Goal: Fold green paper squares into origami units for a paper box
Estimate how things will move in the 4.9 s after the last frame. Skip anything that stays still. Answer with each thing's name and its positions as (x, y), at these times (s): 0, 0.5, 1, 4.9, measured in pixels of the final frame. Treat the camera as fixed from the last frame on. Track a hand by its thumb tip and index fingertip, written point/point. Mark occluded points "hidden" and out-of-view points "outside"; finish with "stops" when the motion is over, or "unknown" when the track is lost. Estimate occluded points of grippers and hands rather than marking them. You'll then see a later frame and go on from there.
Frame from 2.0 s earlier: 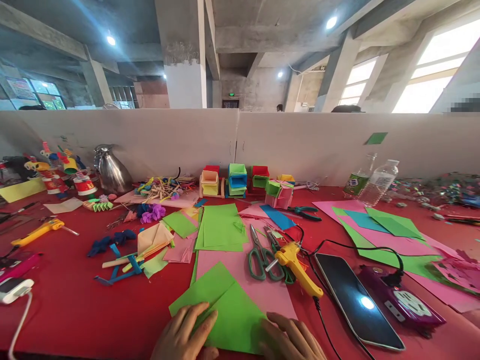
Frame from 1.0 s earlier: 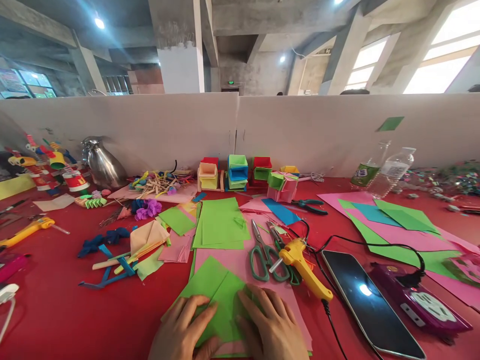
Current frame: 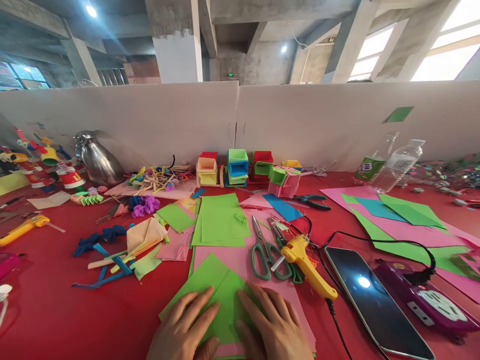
green paper sheet: (218, 295) (218, 294) (218, 294) (236, 316)
left hand: (217, 334)/(219, 304) (214, 333)/(218, 305) (213, 331)/(218, 304) (206, 346)/(211, 337)
right hand: (245, 319)/(240, 294) (245, 319)/(241, 294) (239, 332)/(241, 294) (273, 343)/(257, 323)

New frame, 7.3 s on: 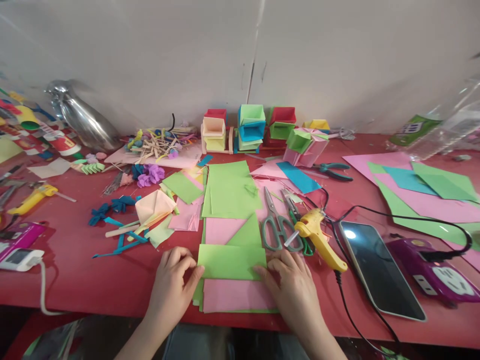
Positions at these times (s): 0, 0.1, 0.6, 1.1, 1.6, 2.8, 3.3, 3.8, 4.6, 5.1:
green paper sheet: (235, 256) (235, 256) (235, 256) (234, 256) (233, 257) (233, 256) (235, 255) (233, 258) (239, 196) (237, 204)
left hand: (199, 265)/(195, 274) (199, 264)/(195, 274) (200, 266)/(195, 275) (201, 268)/(198, 250) (251, 340)/(243, 275) (258, 337)/(253, 278) (251, 334)/(249, 277) (195, 307)/(190, 261) (229, 196)/(225, 189) (231, 204)/(229, 202)
right hand: (258, 265)/(267, 276) (257, 265)/(267, 276) (262, 269)/(266, 277) (259, 268)/(268, 279) (259, 267)/(267, 278) (261, 269)/(268, 276) (262, 301)/(252, 281) (257, 288)/(248, 274) (259, 195)/(256, 192) (256, 199)/(257, 202)

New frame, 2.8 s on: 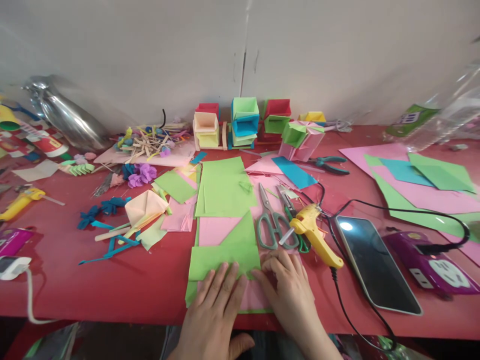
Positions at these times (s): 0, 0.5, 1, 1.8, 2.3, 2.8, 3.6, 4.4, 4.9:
green paper sheet: (228, 255) (229, 255) (227, 258) (231, 194) (228, 203) (228, 210) (230, 200) (204, 181) (230, 174)
left hand: (253, 337)/(248, 278) (246, 334)/(244, 277) (189, 310)/(182, 263) (220, 194)/(217, 188) (223, 203)/(221, 201) (225, 210)/(229, 207) (212, 201)/(215, 204) (212, 186)/(224, 196) (211, 187)/(218, 191)
right hand: (256, 268)/(263, 275) (257, 301)/(246, 281) (251, 288)/(242, 274) (251, 193)/(248, 190) (247, 197)/(249, 200) (244, 205)/(237, 206) (255, 195)/(251, 200) (238, 198)/(236, 198) (241, 193)/(247, 205)

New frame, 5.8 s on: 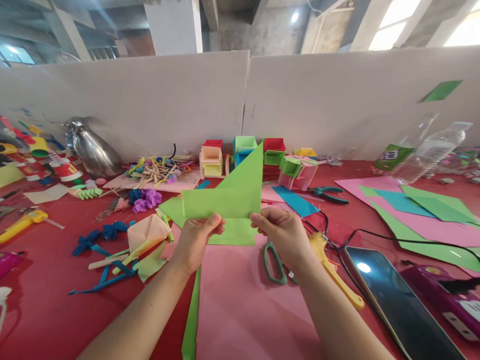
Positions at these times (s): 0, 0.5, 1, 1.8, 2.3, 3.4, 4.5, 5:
green paper sheet: (229, 197) (236, 194) (239, 195) (201, 194) (232, 198) (237, 203) (223, 203) (221, 211)
left hand: (220, 215)/(220, 220) (214, 209)/(212, 216) (217, 213)/(218, 220) (213, 209)/(214, 219) (209, 207)/(205, 222) (219, 217)/(216, 217) (207, 213)/(206, 202) (209, 216)/(208, 204)
right hand: (250, 214)/(254, 228) (257, 211)/(259, 223) (254, 213)/(260, 221) (253, 212)/(251, 212) (248, 215)/(258, 228) (262, 206)/(265, 197) (332, 219)/(324, 214) (343, 286)/(330, 272)

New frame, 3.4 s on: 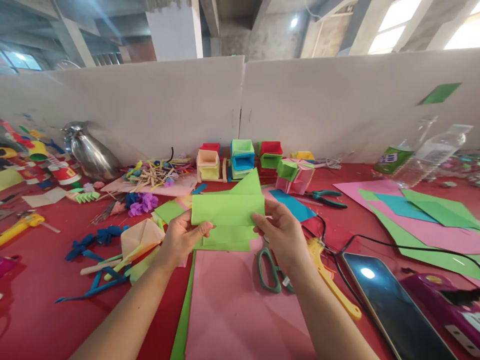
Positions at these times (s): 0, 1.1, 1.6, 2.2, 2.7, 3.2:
green paper sheet: (229, 207) (215, 208) (214, 215) (213, 213) (214, 214) (214, 241)
yellow hot glue gun: (324, 268) (324, 268) (320, 276) (338, 291) (319, 288) (358, 308)
grey-green handled scissors: (269, 261) (269, 261) (269, 261) (269, 261) (261, 248) (260, 247)
left hand: (211, 222)/(209, 221) (199, 218)/(198, 206) (201, 220)/(201, 208) (201, 218)/(200, 209) (201, 220)/(201, 208) (187, 260)/(201, 236)
right hand: (255, 211)/(258, 201) (323, 225)/(316, 219) (338, 294)/(326, 279) (379, 340)/(358, 308) (356, 317)/(331, 300) (294, 258)/(300, 255)

